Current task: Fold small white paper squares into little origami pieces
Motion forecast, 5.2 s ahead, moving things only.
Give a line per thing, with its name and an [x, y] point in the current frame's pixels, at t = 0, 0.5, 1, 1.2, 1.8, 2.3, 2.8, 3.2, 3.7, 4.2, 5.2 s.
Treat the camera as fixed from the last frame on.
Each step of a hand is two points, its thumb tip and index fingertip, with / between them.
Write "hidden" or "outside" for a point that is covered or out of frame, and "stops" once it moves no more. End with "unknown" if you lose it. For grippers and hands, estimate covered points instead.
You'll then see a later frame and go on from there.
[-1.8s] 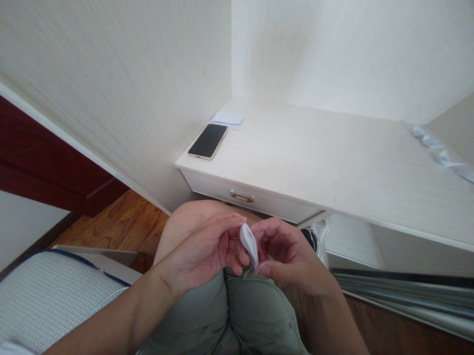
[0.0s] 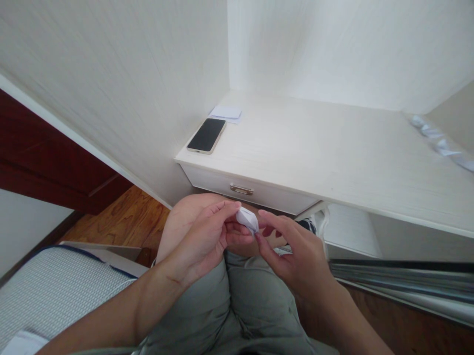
small folded white paper: [248, 219] [253, 217] [255, 217] [256, 218] [265, 228] [273, 254] [270, 254] [273, 238] [267, 232] [261, 232] [258, 230]
left hand: [240, 205]/[248, 213] [248, 201]/[249, 212] [243, 201]/[255, 211] [244, 206]/[259, 214] [254, 210]/[264, 222] [262, 244]/[257, 251] [269, 241]/[264, 248] [264, 227]/[259, 230] [267, 233]/[265, 227] [262, 227]/[252, 218] [254, 220]/[247, 212]
right hand: [260, 234]/[255, 214] [265, 231]/[266, 211] [267, 232]/[266, 232] [266, 242]/[268, 236] [280, 235]/[280, 225] [286, 244]/[285, 235] [274, 242]/[281, 233] [274, 222]/[271, 225] [268, 228]/[264, 230] [263, 225]/[256, 230] [244, 235]/[242, 243]

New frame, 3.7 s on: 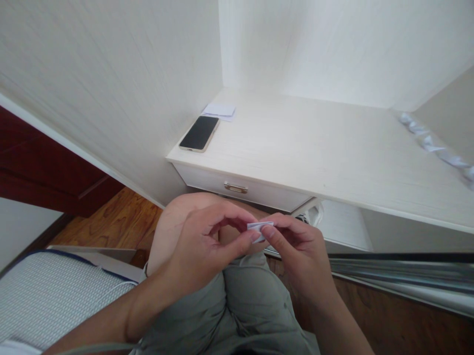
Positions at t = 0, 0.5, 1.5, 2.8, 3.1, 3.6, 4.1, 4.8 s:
small folded white paper: [258, 230] [253, 230] [251, 228] [248, 210] [249, 213] [249, 216] stops
left hand: [259, 230]/[257, 224] [254, 224]/[244, 216] [247, 218]/[240, 210] [246, 211]/[246, 194] [248, 214]/[250, 200] [250, 219]/[249, 204] [253, 225]/[244, 206] [257, 226]/[245, 207]
right hand: [260, 225]/[256, 227] [255, 222]/[249, 228] [236, 233]/[234, 241] [254, 217]/[254, 203] [256, 216]/[254, 207] [258, 217]/[255, 212] [259, 221]/[252, 216] [268, 223]/[255, 226]

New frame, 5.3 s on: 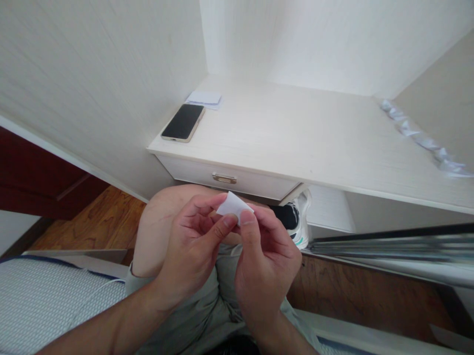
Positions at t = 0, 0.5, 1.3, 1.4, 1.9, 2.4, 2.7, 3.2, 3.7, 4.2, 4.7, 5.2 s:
small folded white paper: [234, 207] [234, 208] [230, 216] [230, 217] [236, 216] [241, 211] [244, 213] [256, 218] [257, 227] [229, 237] [232, 229] [231, 216]
left hand: [238, 216]/[225, 198] [237, 218]/[224, 200] [235, 222]/[223, 201] [236, 225]/[225, 203] [241, 219]/[229, 195] [251, 217]/[242, 201] [255, 217]/[248, 207] [267, 222]/[259, 208] [263, 231]/[253, 213] [229, 231]/[224, 230] [231, 217]/[233, 198] [232, 218]/[231, 198]
right hand: [246, 210]/[240, 210] [247, 211]/[242, 214] [239, 225]/[238, 223] [242, 226]/[240, 225] [250, 215]/[248, 218] [249, 213]/[247, 220] [248, 210]/[245, 215] [259, 212]/[257, 220] [250, 219]/[250, 232] [228, 230]/[223, 245] [235, 215]/[230, 233] [228, 220]/[224, 242]

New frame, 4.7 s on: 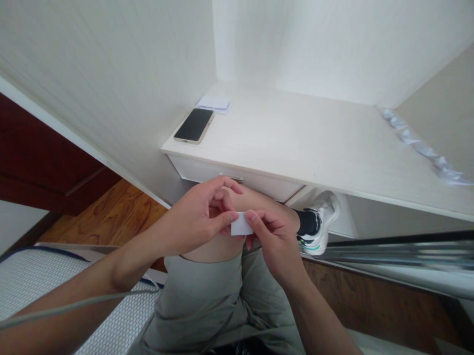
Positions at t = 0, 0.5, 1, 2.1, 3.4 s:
small folded white paper: [241, 224] [241, 212] [259, 188] [254, 145] [253, 142]
left hand: [241, 213]/[243, 195] [243, 213]/[241, 196] [259, 185]/[254, 177] [250, 143]/[252, 133] [243, 141]/[253, 144]
right hand: [245, 211]/[238, 229] [239, 215]/[233, 236] [258, 184]/[251, 196] [255, 149]/[250, 140] [260, 140]/[253, 145]

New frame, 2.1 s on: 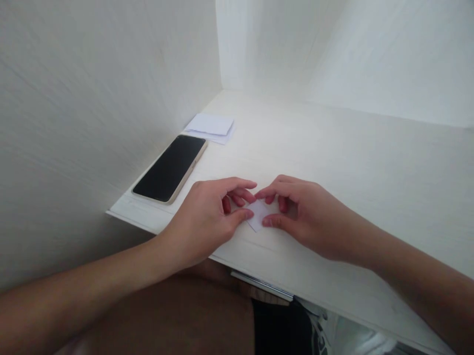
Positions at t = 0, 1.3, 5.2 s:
left hand: [252, 211]/[258, 190] [240, 210]/[257, 219] [236, 256]/[257, 222]
right hand: [260, 218]/[253, 204] [271, 211]/[258, 218] unknown

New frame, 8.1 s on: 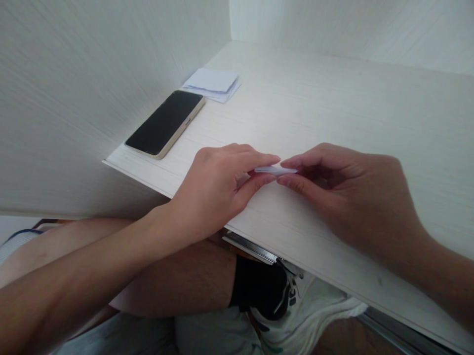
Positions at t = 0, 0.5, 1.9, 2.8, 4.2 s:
small folded white paper: [276, 171] [275, 177] [288, 170] stops
left hand: [271, 174]/[282, 172] [270, 178]/[277, 180] [298, 181]/[292, 178] unknown
right hand: [280, 173]/[280, 170] [278, 177]/[283, 182] [279, 178]/[283, 186] [274, 186]/[277, 191] [282, 176]/[274, 186]

